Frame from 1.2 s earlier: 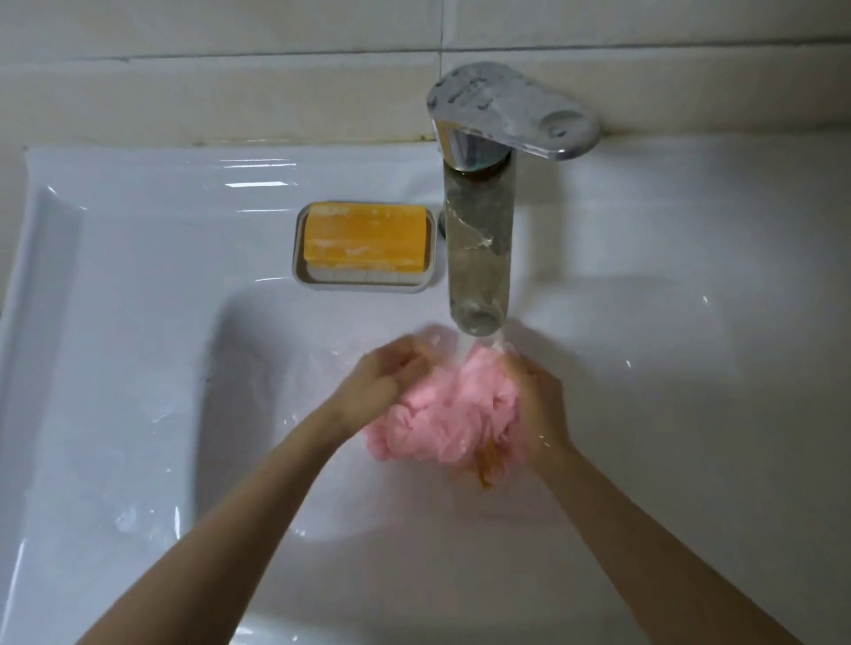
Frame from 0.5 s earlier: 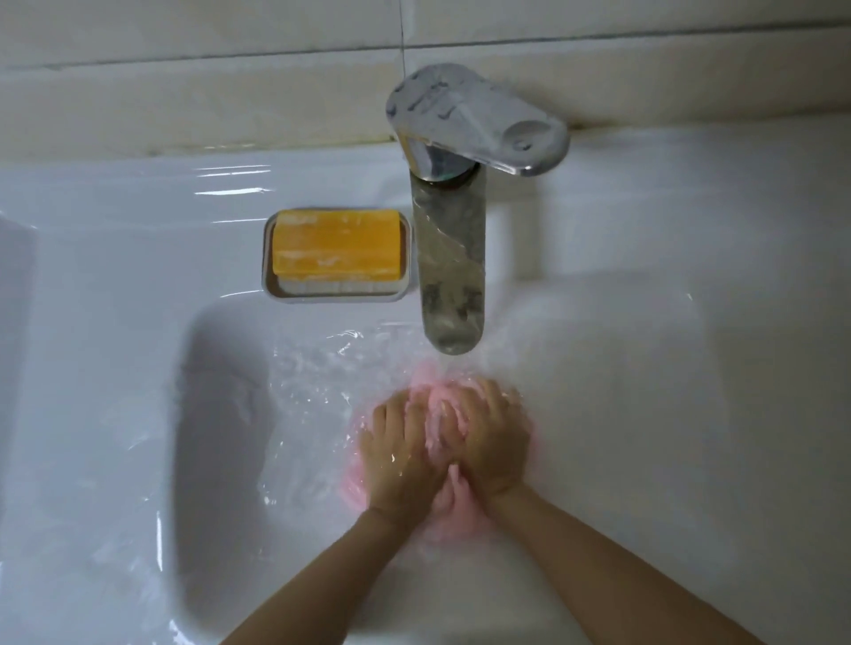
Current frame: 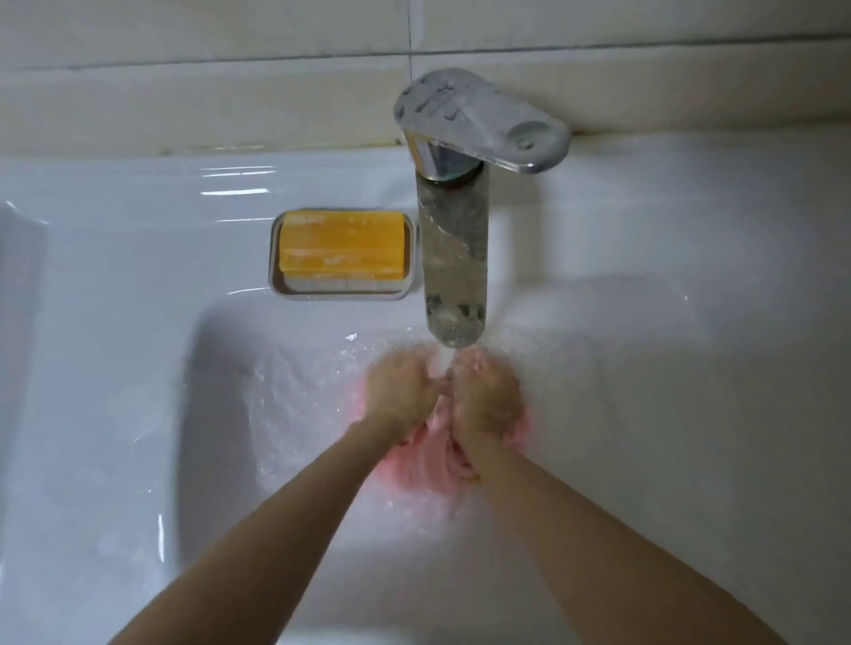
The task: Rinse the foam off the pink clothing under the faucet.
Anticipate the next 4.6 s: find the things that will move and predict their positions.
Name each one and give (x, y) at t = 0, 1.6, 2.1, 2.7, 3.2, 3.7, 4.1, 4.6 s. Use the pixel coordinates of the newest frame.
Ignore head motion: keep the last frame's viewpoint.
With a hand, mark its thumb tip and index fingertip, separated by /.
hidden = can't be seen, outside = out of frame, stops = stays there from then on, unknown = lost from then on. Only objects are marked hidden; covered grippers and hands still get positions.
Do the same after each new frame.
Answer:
pink clothing: (436, 439) (435, 437) (418, 447) (425, 431) (436, 433) (445, 430) (440, 469) (438, 468)
chrome faucet lever handle: (481, 121) (481, 121) (481, 121) (481, 121) (480, 149) (490, 161) stops
left hand: (442, 368)/(435, 386) (429, 413)/(403, 355) (448, 453)/(420, 408) (424, 396)/(410, 407) (367, 419)/(360, 397) (389, 338)/(432, 361) (379, 382)/(386, 368) (445, 439)/(421, 401)
right hand: (469, 353)/(462, 371) (470, 367)/(466, 359) (442, 405)/(451, 399) (446, 366)/(451, 374) (530, 317)/(488, 205) (461, 349)/(463, 368) (492, 403)/(499, 388) (436, 416)/(446, 399)

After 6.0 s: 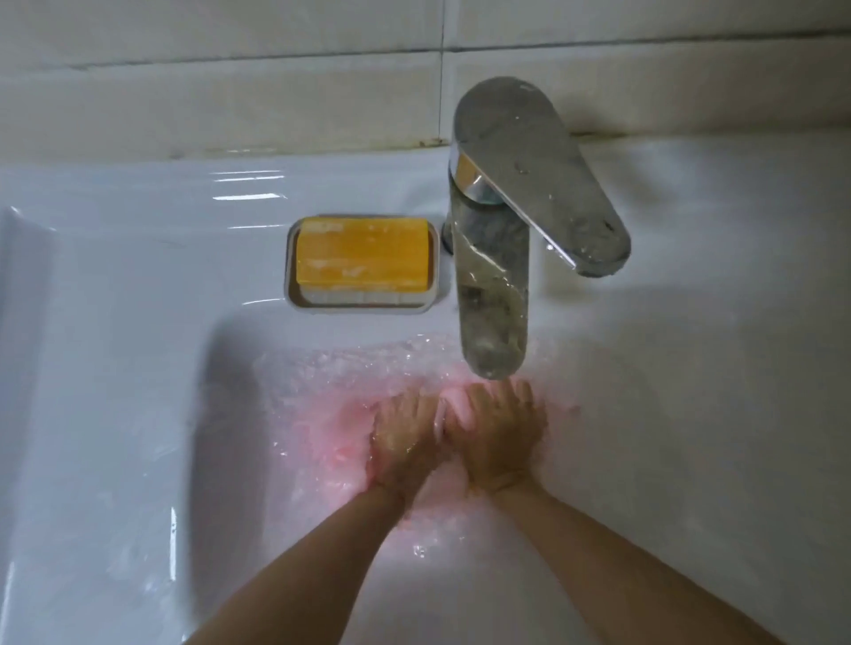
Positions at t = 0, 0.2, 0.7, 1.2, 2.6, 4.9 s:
pink clothing: (439, 446) (427, 438) (428, 428) (465, 457) outside (466, 446)
left hand: (439, 396)/(435, 408) (468, 392)/(418, 381) (441, 392)/(431, 390) (220, 416)/(244, 434) (449, 575)/(387, 401) (473, 421)/(452, 376)

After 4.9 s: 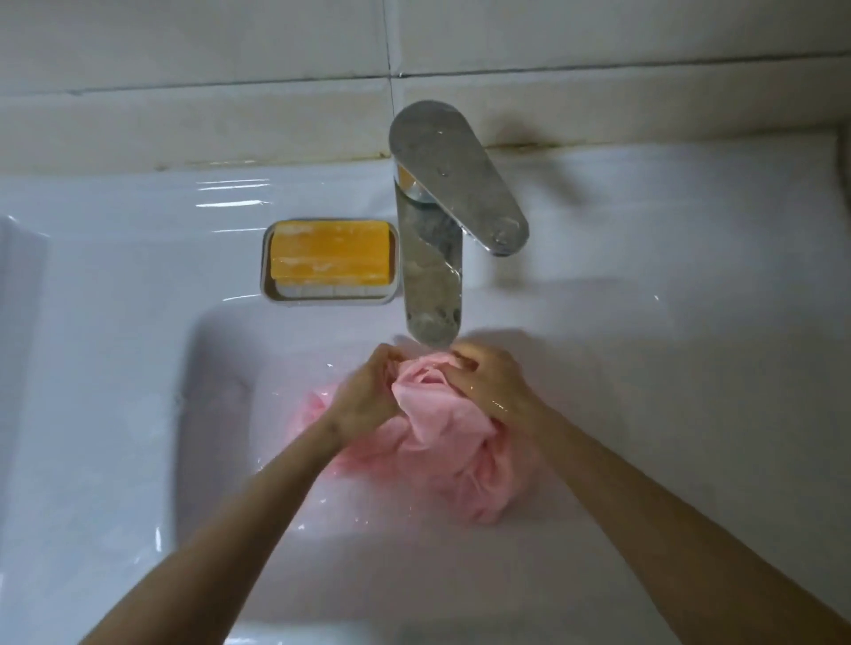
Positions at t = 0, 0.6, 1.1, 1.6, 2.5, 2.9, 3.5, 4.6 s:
pink clothing: (432, 428) (423, 442) (422, 429) (420, 417) (411, 445) (418, 434) (415, 415) (414, 459)
left hand: (436, 403)/(419, 365) (426, 497)/(402, 405) unknown
right hand: (431, 367)/(448, 376) (420, 458)/(423, 386) unknown

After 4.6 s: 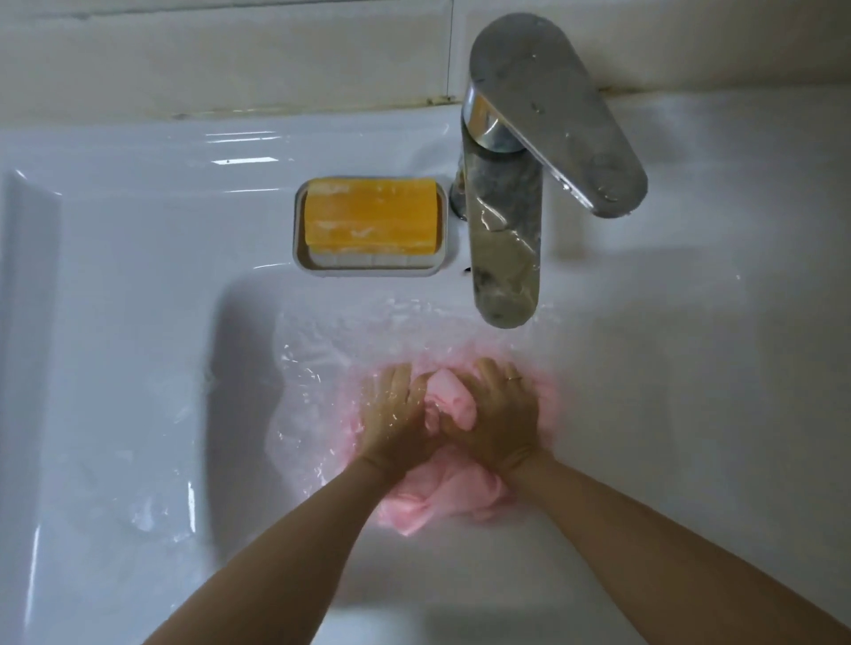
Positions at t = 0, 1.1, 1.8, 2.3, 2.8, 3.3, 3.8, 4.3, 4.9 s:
pink clothing: (449, 439) (453, 442) (443, 422) (449, 407) (440, 447) (440, 435) (439, 416) (437, 423) (444, 405)
left hand: (440, 403)/(425, 385) (481, 458)/(447, 383) (458, 400)/(451, 393) (441, 335)/(439, 337) (454, 457)/(433, 380) (445, 394)/(428, 363) (471, 369)/(458, 337) (455, 472)/(418, 389) (439, 406)/(437, 400)
right hand: (434, 395)/(455, 377) (463, 427)/(459, 368) (452, 378)/(463, 391) (482, 337)/(483, 350) (434, 430)/(450, 379) (455, 347)/(471, 356) (464, 351)/(478, 352) (433, 441)/(447, 372) (442, 360)/(453, 366)

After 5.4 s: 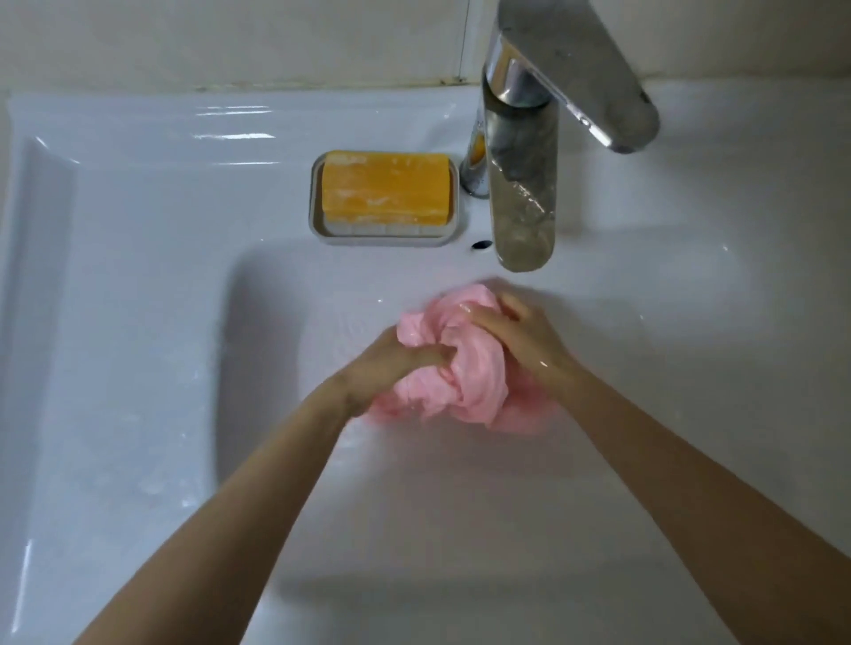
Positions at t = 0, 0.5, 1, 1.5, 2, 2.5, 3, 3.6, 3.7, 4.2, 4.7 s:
pink clothing: (455, 362) (450, 407) (462, 410) (460, 386) (468, 413) (463, 400) (458, 381) (465, 388) (464, 405) (469, 441) (464, 430)
left hand: (455, 354)/(454, 346) (455, 433)/(415, 337) (452, 396)/(436, 374) (435, 358)/(439, 359) (439, 402)/(406, 386) (455, 397)/(423, 362) (425, 393)/(416, 406) (423, 339)/(436, 347) (414, 348)/(430, 354) (496, 445)/(446, 358) (463, 380)/(449, 373)
right hand: (464, 306)/(469, 299) (464, 424)/(483, 345) (448, 366)/(470, 352) (457, 308)/(465, 324) (521, 395)/(520, 370) (455, 409)/(460, 359) (473, 325)/(474, 345) (510, 343)/(482, 341) (508, 358)/(496, 346) (460, 411)/(464, 351) (465, 366)/(475, 370)

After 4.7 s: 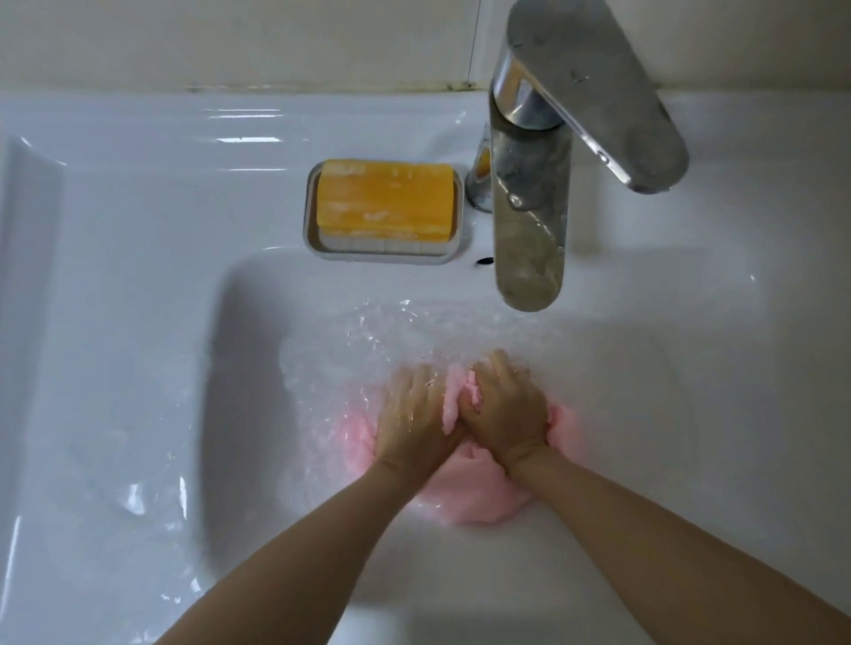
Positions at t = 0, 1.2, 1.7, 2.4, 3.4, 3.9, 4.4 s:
pink clothing: (461, 450) (456, 431) (473, 438) (458, 453) (458, 457) (458, 428) (454, 399)
left hand: (462, 398)/(449, 390) (409, 388)/(414, 379) (470, 326)/(478, 351) (451, 462)/(431, 399) (442, 393)/(403, 352) (445, 396)/(436, 386) (459, 374)/(458, 357)
right hand: (465, 383)/(476, 386) (502, 440)/(501, 402) (490, 364)/(473, 364) (455, 448)/(461, 411) (497, 397)/(496, 370) (453, 390)/(470, 370) (469, 325)/(468, 345)

